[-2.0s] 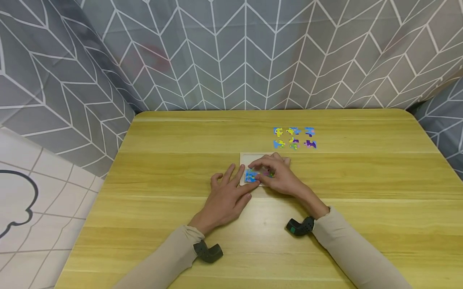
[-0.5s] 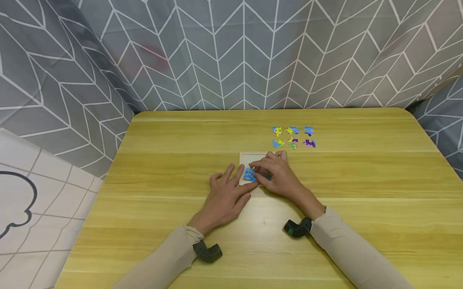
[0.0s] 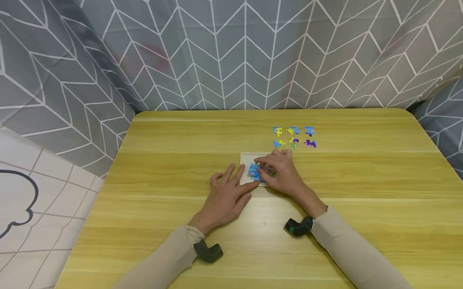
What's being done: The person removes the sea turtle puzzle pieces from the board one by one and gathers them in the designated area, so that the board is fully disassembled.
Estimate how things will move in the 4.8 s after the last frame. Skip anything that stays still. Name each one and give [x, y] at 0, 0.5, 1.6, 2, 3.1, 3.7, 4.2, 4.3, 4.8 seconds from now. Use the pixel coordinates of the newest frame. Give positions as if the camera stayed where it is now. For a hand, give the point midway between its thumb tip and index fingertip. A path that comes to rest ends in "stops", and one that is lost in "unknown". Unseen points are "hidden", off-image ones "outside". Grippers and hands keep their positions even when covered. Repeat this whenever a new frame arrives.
blue corner puzzle piece: [255, 171] [271, 159] [281, 160] stops
blue and green puzzle piece: [260, 178] [255, 175] stops
pink, green and blue puzzle piece: [271, 174] [266, 174] [260, 168] [260, 168] [261, 171] stops
square wooden puzzle board: [260, 169] [256, 168] [249, 163] [249, 163] [250, 164] stops
left hand: [253, 188] [250, 185] [245, 182] stops
right hand: [255, 167] [272, 156] [281, 157] [279, 158] [278, 157] [262, 165] [255, 169] stops

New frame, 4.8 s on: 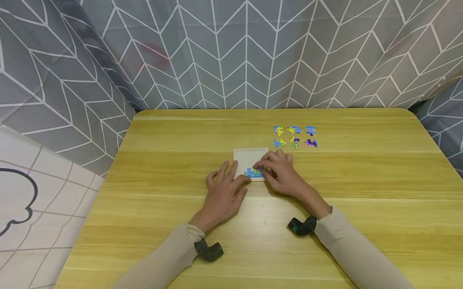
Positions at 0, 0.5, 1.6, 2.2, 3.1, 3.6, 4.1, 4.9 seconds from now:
right hand: [255, 171] [255, 170] [254, 174] [253, 177] [256, 175] [255, 175] [255, 176] [250, 179]

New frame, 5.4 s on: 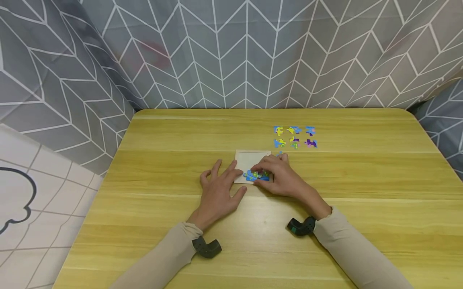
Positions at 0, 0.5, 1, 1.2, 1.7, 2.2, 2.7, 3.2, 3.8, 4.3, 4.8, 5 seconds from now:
blue and green puzzle piece: [252, 175] [261, 168] [283, 155] [289, 154] [299, 155] [297, 160] stops
right hand: [251, 178] [260, 170] [281, 158] [289, 156] [299, 156] [299, 161] [298, 162] [298, 161] [298, 161] [297, 161] [297, 159] [292, 159]

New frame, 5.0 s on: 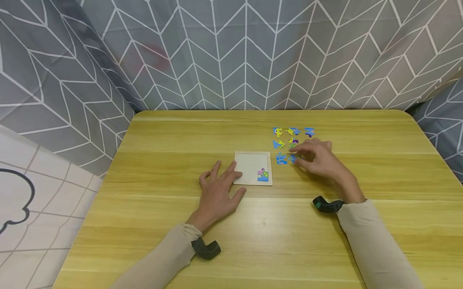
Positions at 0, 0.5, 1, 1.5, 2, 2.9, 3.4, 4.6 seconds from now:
pink, green and blue puzzle piece: [263, 175] [263, 175] [264, 175] [263, 175] [264, 175] [262, 175] [262, 174] [272, 164]
right hand: [291, 158] [270, 168] [261, 178] [261, 180] [261, 179] [260, 177] [259, 177] [269, 166]

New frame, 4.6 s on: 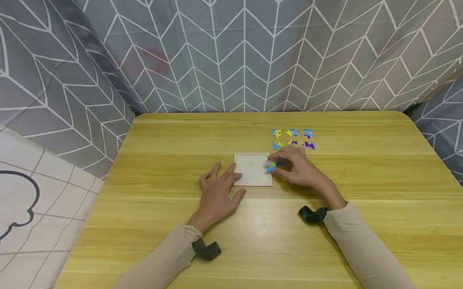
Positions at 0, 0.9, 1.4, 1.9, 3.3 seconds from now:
pink, green and blue puzzle piece: [271, 165] [302, 157] [309, 158] [312, 160] [313, 162]
right hand: [268, 167] [301, 157] [309, 158] [311, 160] [313, 160]

